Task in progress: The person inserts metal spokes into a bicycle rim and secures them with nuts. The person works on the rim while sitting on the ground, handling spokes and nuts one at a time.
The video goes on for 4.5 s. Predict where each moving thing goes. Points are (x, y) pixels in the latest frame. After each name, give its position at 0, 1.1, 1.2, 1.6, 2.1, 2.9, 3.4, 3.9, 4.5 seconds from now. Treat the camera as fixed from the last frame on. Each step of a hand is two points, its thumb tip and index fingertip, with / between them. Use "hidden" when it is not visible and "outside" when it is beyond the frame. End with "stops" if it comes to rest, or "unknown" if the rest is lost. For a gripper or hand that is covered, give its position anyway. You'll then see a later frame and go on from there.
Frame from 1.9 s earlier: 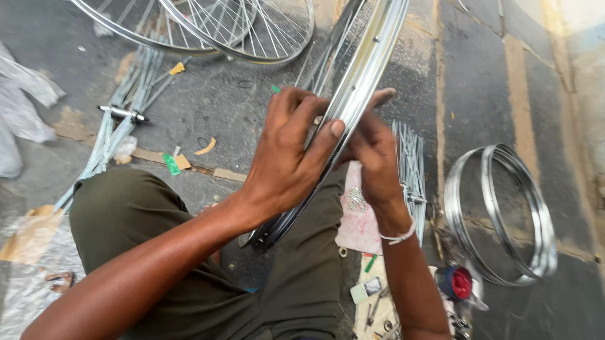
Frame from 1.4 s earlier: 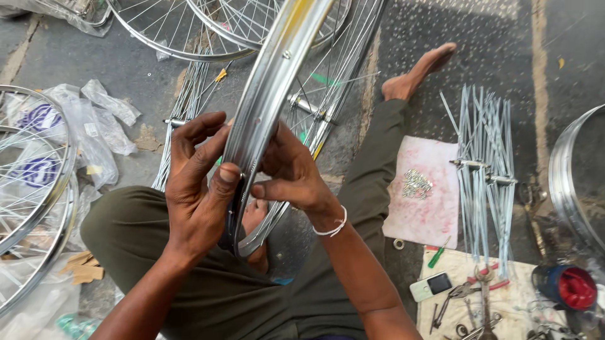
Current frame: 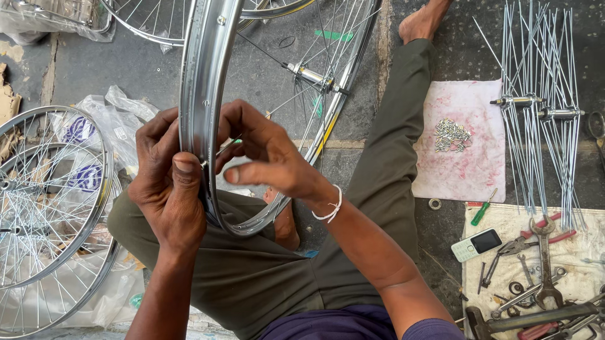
chrome bicycle rim with hub and spokes: (201, 104) (200, 106) (201, 106) (197, 105) (255, 106) (261, 67) (230, 62) (247, 75) (242, 99)
small silver spoke nut: (203, 163) (205, 161) (206, 162) hidden hidden (263, 58) (229, 21) (245, 9) hidden
left hand: (191, 162)/(191, 124) (187, 170)/(187, 127) (193, 164)/(189, 124) (192, 180)/(182, 137) (285, 161)/(264, 130) (298, 176)/(278, 147) (284, 175)/(255, 152) (290, 174)/(267, 139) (292, 152)/(258, 114)
right hand: (229, 177)/(212, 143) (220, 160)/(205, 146) (220, 160)/(202, 141) (225, 176)/(226, 139) (287, 115)/(293, 104) (262, 71)/(259, 74) (319, 101)/(324, 85) (313, 138)/(305, 117) (385, 96)/(390, 84)

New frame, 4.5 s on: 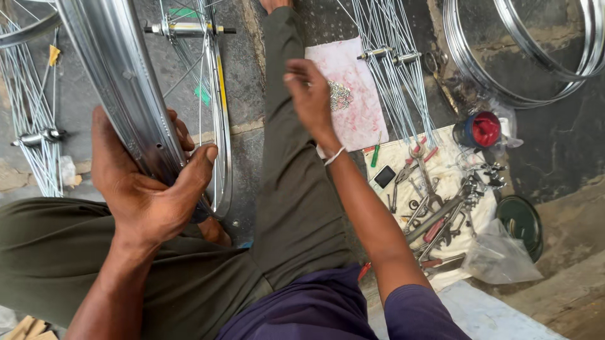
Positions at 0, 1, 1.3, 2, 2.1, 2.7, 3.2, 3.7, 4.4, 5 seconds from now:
chrome bicycle rim with hub and spokes: (128, 94) (160, 45) (164, 38) (160, 20) (159, 13) (156, 12) (137, 53) (41, 73) (6, 54) (9, 58)
small silver spoke nut: hidden hidden (208, 63) (129, 107) (128, 103) (142, 95) (144, 79) (58, 114) (51, 123) (53, 128)
left hand: (210, 148)/(156, 111) (206, 112)/(164, 70) (207, 102)/(154, 28) (208, 104)/(169, 56) (209, 104)/(171, 59) (212, 102)/(173, 54) (188, 106)/(110, 58) (118, 144)/(56, 127) (98, 150)/(45, 132) (100, 156)/(48, 137)
right hand: (285, 77)/(287, 66) (330, 70)/(332, 72) (227, 66)/(211, 39) (142, 100)/(101, 91) (152, 106)/(115, 93) (156, 99)/(143, 86) (132, 48)/(155, 34) (90, 112)/(60, 101) (63, 119)/(54, 117) (73, 121)/(58, 123)

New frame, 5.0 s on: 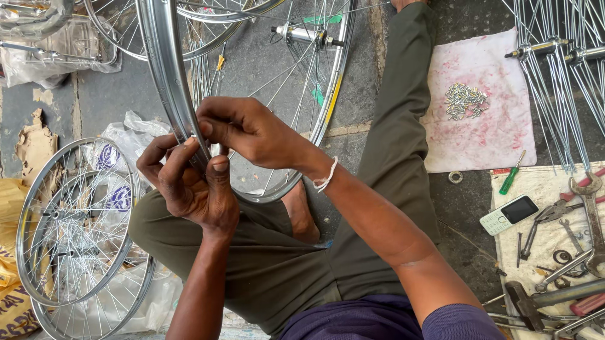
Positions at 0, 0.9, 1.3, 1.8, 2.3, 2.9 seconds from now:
chrome bicycle rim with hub and spokes: (175, 90) (213, 168) (241, 75) (240, 53) (260, 58) (235, 55)
small silver spoke nut: (194, 138) hidden hidden outside outside outside
small silver spoke nut: hidden hidden hidden hidden (427, 15) (244, 113)
left hand: (219, 160)/(190, 145) (238, 102)/(216, 90) (280, 131)/(263, 106) (278, 130)/(270, 116) (290, 121)/(287, 109) (269, 115)/(262, 89)
right hand: (206, 133)/(197, 134) (458, 119)/(462, 112) (451, 100)/(461, 100) (453, 129)/(456, 121) (440, 22)/(439, 20) (250, 112)/(240, 97)

